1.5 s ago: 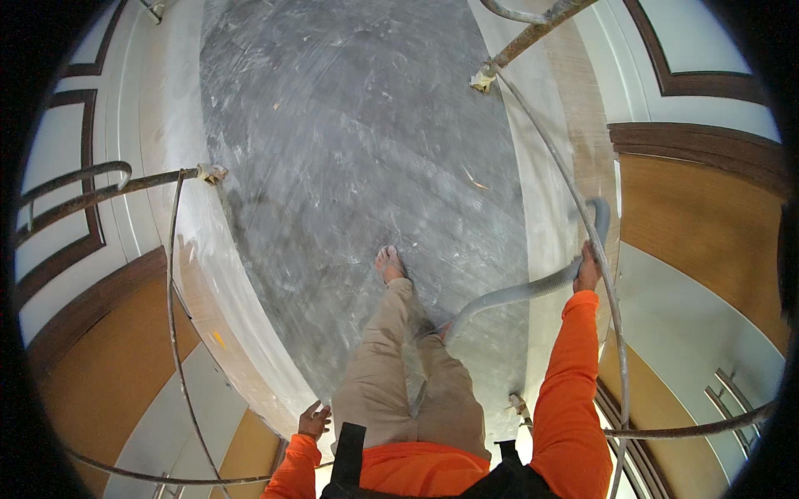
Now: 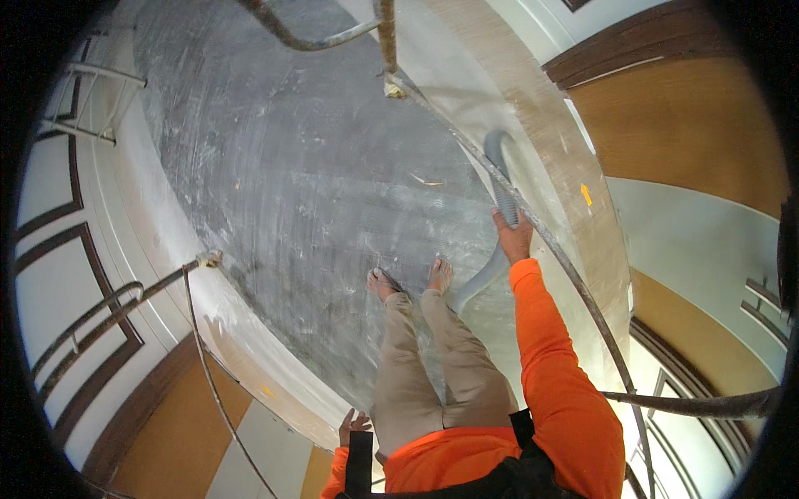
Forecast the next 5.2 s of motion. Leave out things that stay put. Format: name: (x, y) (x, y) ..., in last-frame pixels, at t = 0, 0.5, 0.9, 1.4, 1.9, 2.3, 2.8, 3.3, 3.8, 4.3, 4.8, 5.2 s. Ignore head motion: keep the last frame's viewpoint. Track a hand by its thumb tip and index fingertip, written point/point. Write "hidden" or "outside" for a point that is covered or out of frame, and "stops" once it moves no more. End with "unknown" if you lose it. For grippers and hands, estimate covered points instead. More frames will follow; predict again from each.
grey corrugated vacuum hose: (497, 262) (531, 305) (546, 332) (550, 280) (552, 297) (561, 322) (534, 297) (537, 306) (548, 313) (487, 274) (334, 228) (314, 238)
left hand: (361, 413)/(351, 410) (358, 407)/(346, 402) (356, 401)/(343, 397) (355, 404)/(342, 399) (353, 398)/(341, 392) (361, 398)/(350, 393) (368, 401)/(357, 397) (369, 403)/(358, 397) (376, 404)/(369, 400) (358, 404)/(361, 401) (350, 407)/(360, 404) (339, 395)/(352, 393)
right hand: (493, 212)/(510, 195) (555, 256)/(575, 251) (575, 293)/(593, 295) (581, 232)/(599, 231) (588, 252)/(606, 252) (589, 285)/(606, 288) (549, 257)/(564, 250) (551, 264)/(569, 258) (557, 273)/(577, 264) (468, 222)/(490, 193) (289, 171)/(317, 142) (233, 173)/(254, 138)

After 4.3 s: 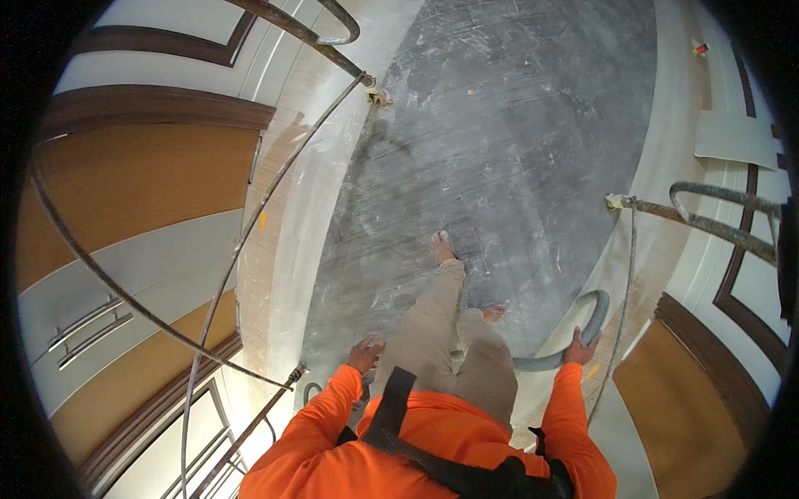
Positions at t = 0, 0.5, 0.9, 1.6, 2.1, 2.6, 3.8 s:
grey corrugated vacuum hose: (549, 362) (535, 242) (526, 234) (551, 163) (544, 100) (548, 51) outside
steel canister vacuum cleaner with black lid: hidden (288, 421) (288, 421) (268, 434) (257, 363) (234, 316) (197, 43)
left hand: (382, 343)/(373, 337) (370, 337)/(366, 337) (390, 328)/(387, 331) (485, 314)/(469, 317) (436, 243)/(429, 258) (471, 164)/(461, 197) (448, 54)/(452, 80)
right hand: (578, 330)/(599, 331) (570, 188)/(593, 198) (558, 138)/(582, 142) (554, 63)/(574, 71) (543, 9)/(571, 20) outside outside

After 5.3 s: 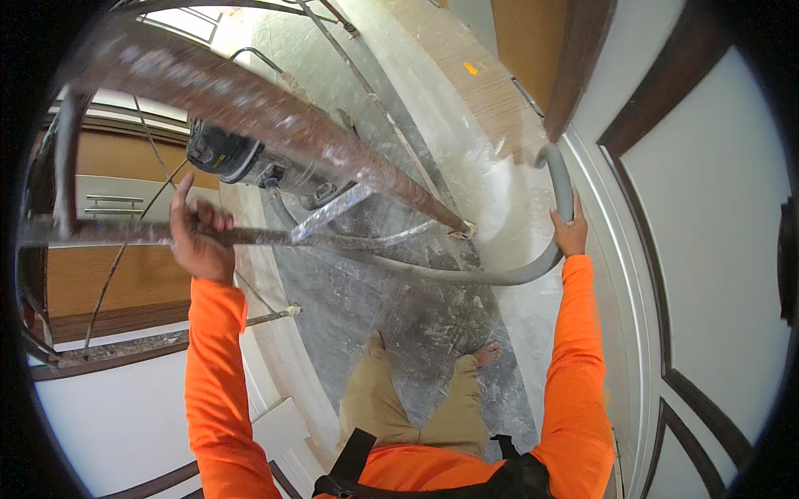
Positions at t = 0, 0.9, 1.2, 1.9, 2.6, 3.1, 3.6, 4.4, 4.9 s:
grey corrugated vacuum hose: (489, 278) (503, 269) (528, 310) (499, 219) (521, 305) (520, 379) (489, 317) (385, 223) (483, 277)
left hand: (172, 201)/(192, 172) (162, 222)/(181, 209) (170, 215)/(190, 192) (165, 258)/(178, 224) (168, 222)/(189, 188) (178, 205)/(204, 171) (182, 213)/(206, 180) (166, 232)/(188, 220) (168, 220)/(193, 189)
right hand: (553, 211)/(575, 188) (565, 187)/(580, 173) (591, 236)/(608, 219) (527, 121)/(541, 103) (586, 242)/(603, 233) (618, 343)/(637, 341) (593, 294)/(612, 300) (521, 154)/(541, 142) (571, 235)/(595, 228)

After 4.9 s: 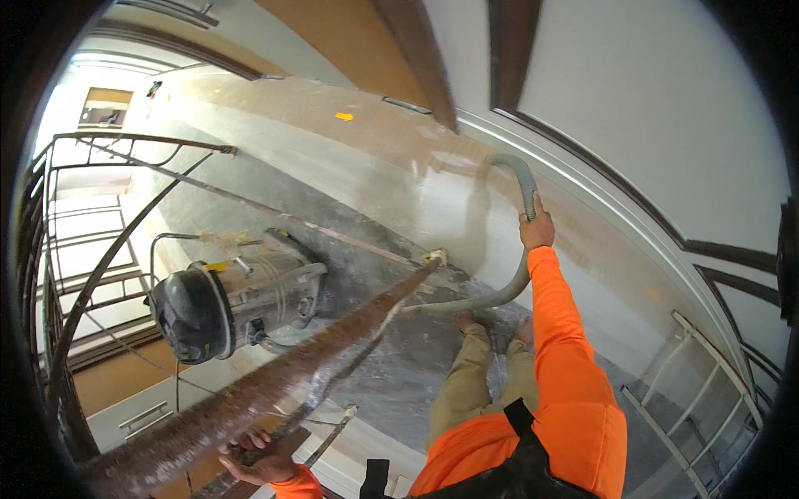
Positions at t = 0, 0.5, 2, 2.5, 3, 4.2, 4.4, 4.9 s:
grey corrugated vacuum hose: (474, 303) (548, 349) (344, 326) (441, 249) (462, 295) (438, 259) (450, 268) (482, 326)
left hand: (220, 459)/(217, 426) (202, 442)/(205, 406) (218, 458)/(223, 428) (221, 458)/(219, 431) (239, 471)/(227, 448) (243, 455)/(227, 446) (246, 451)/(225, 439) (228, 465)/(231, 443)
right hand: (521, 213)/(537, 190) (636, 284)/(653, 275) (399, 179)/(409, 151) (406, 161)/(412, 138) (473, 215)/(479, 189) (395, 202)/(394, 176) (414, 210)/(413, 184) (519, 258)/(526, 230)

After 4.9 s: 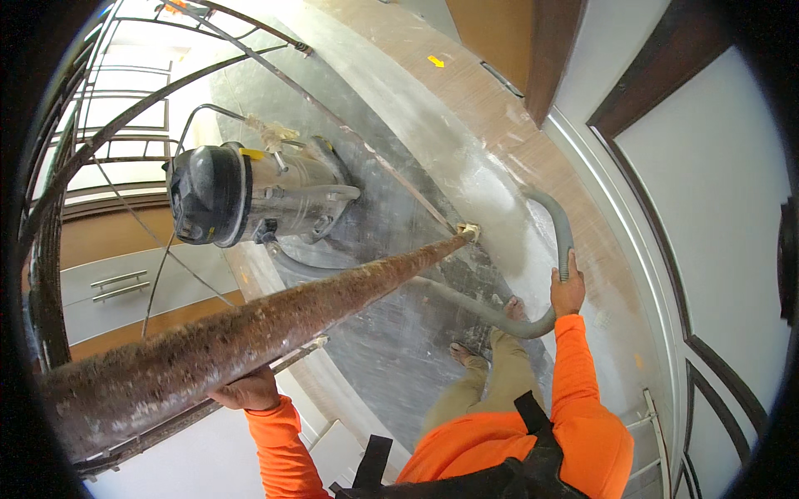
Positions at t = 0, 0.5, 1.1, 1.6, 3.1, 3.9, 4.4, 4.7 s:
grey corrugated vacuum hose: (493, 318) (481, 308) (474, 243) (482, 295) (469, 242) (488, 301) (480, 331) (469, 277)
left hand: (195, 374)/(207, 350) (191, 373)/(210, 351) (226, 387)/(207, 355) (199, 380)/(206, 349) (211, 395)/(211, 357) (193, 377)/(206, 351) (192, 375)/(208, 348) (213, 390)/(209, 352)
right hand: (554, 271)/(572, 249) (540, 243)/(560, 226) (468, 174)/(481, 151) (524, 228)/(539, 205) (447, 170)/(455, 144) (539, 250)/(556, 229) (545, 271)/(566, 252) (497, 212)/(511, 187)

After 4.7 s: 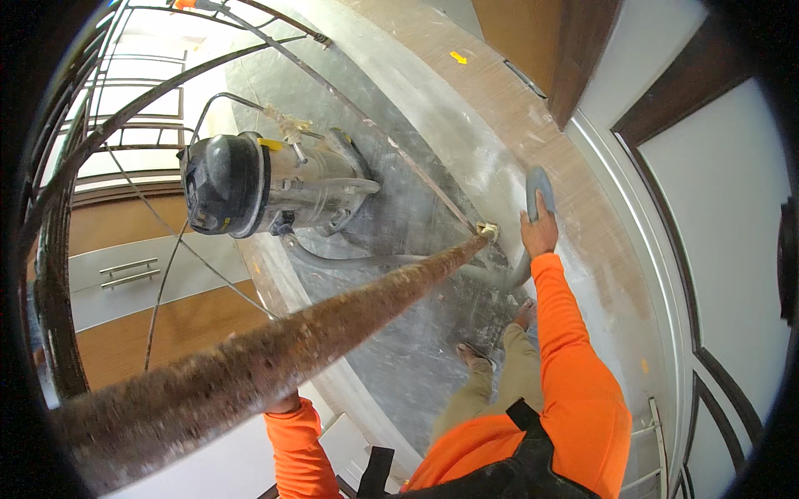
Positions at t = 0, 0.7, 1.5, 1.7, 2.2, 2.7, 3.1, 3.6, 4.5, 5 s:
grey corrugated vacuum hose: (493, 277) (440, 256) (499, 325) (499, 353) (509, 358) (496, 308) (492, 243) (490, 290) (491, 366) (488, 387)
left hand: (231, 384)/(228, 345) (211, 395)/(223, 344) (210, 363)/(230, 329) (210, 355)/(231, 318) (207, 356)/(231, 320) (214, 369)/(229, 336) (242, 373)/(236, 341) (235, 374)/(227, 337) (218, 340)/(241, 299) (222, 329)/(246, 289)
right hand: (525, 213)/(541, 189) (466, 157)/(469, 136) (550, 263)/(562, 238) (573, 305)/(589, 283) (587, 342)/(609, 328) (529, 241)/(544, 216) (472, 161)/(478, 135) (507, 216)/(514, 191) (560, 325)/(578, 305) (572, 367)/(594, 356)

